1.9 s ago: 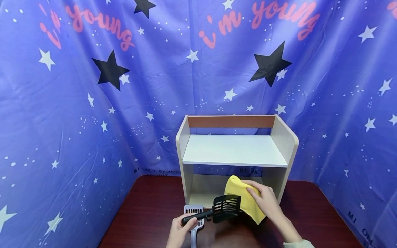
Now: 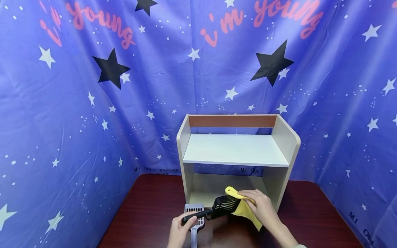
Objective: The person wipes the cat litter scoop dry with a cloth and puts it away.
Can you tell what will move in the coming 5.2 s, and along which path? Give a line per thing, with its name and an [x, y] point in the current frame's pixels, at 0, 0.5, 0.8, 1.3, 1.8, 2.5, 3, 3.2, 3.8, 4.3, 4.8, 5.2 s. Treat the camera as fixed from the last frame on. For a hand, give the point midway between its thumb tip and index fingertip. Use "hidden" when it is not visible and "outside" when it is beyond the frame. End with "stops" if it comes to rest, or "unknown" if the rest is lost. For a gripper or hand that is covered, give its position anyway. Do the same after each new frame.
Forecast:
black litter scoop: [217, 209] [221, 209] [221, 209] [222, 210] [221, 208] [221, 205] [218, 196] [220, 196] [223, 198] [223, 199] [224, 198] [222, 194]
yellow cloth: [245, 207] [248, 203] [245, 198] [231, 193] [235, 194] [250, 206] [248, 211] [246, 213] [248, 210] [248, 207] [247, 208] [242, 213]
left hand: [199, 217] [203, 219] [203, 218] [203, 217] [202, 216] [201, 215] [198, 209] [200, 209] [208, 219] [213, 220] [218, 222] [219, 218]
right hand: [244, 197] [247, 194] [245, 193] [237, 196] [242, 197] [254, 194] [258, 197] [254, 199] [257, 195] [256, 193] [253, 195] [246, 202]

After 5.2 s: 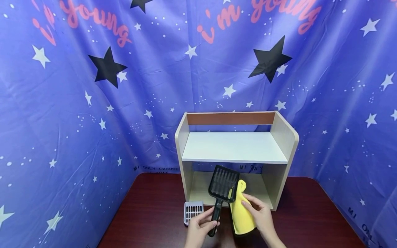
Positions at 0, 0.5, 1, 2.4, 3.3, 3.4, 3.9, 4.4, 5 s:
black litter scoop: [221, 192] [219, 189] [220, 190] [219, 194] [222, 194] [222, 193] [221, 190] [219, 181] [210, 162]
yellow cloth: [241, 210] [235, 217] [231, 222] [245, 203] [245, 209] [245, 210] [240, 215] [238, 219] [241, 221]
left hand: [218, 216] [217, 215] [220, 216] [215, 220] [217, 221] [217, 220] [217, 216] [215, 207] [208, 187]
right hand: [245, 199] [239, 206] [232, 210] [250, 190] [247, 197] [246, 198] [242, 204] [243, 208] [248, 212]

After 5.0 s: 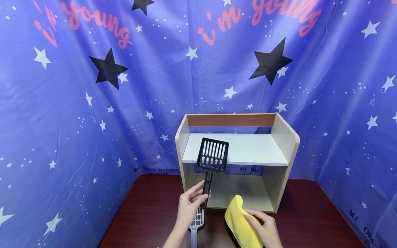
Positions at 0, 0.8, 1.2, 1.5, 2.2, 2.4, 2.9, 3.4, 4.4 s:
black litter scoop: [211, 164] [201, 146] [198, 143] stops
left hand: [208, 189] [201, 165] [198, 160] [197, 157] [193, 155] [192, 157] [183, 166] [182, 185] [182, 211]
right hand: [248, 214] [251, 217] [251, 219] [251, 219] [250, 220] [251, 219] [254, 219] stops

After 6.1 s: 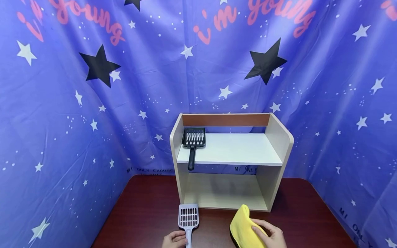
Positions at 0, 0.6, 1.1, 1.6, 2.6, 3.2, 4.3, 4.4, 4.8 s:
light gray litter scoop: [189, 223] [189, 222] [186, 223] [184, 224] [192, 216] [208, 223] [214, 226] [214, 226] [219, 226]
yellow cloth: [246, 229] [246, 228] [246, 229] [246, 228] [237, 238] [230, 235] [227, 228] [227, 229] [230, 230]
right hand: [255, 226] [256, 226] [256, 226] [255, 226] [246, 236] [235, 224] [233, 217] stops

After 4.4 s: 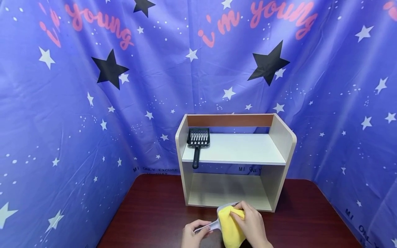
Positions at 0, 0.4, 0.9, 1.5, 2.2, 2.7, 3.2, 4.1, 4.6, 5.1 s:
light gray litter scoop: [218, 222] [222, 222] [222, 222] [222, 216] [217, 198] [221, 198] stops
yellow cloth: [231, 226] [234, 228] [236, 226] [238, 220] [234, 203] [231, 205] [233, 210] [243, 207] [238, 205] [232, 206]
left hand: [214, 227] [218, 230] [218, 229] [214, 223] [209, 202] [213, 202] [213, 207] [209, 205] [209, 204] [212, 206]
right hand: [237, 214] [239, 215] [242, 212] [247, 207] [242, 193] [238, 192] [241, 195] [252, 197] [248, 198] [241, 197]

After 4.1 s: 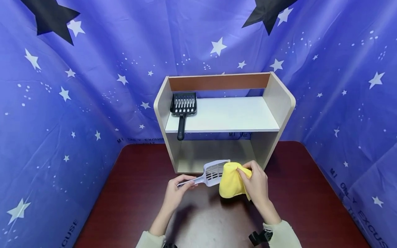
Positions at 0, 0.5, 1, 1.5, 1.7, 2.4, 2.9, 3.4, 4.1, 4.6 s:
light gray litter scoop: [210, 176] [209, 174] [209, 176] [212, 177] [212, 177] [211, 176] [209, 176] [205, 175] [210, 178] [214, 183]
yellow cloth: [233, 180] [229, 179] [222, 180] [223, 182] [224, 182] [226, 180] [231, 178] [239, 174] [238, 165] [229, 166]
left hand: [197, 181] [197, 180] [201, 181] [205, 182] [205, 182] [201, 182] [198, 182] [192, 181] [195, 183] [199, 186]
right hand: [244, 169] [239, 171] [232, 171] [231, 169] [233, 169] [236, 168] [241, 167] [251, 163] [247, 158] [234, 165]

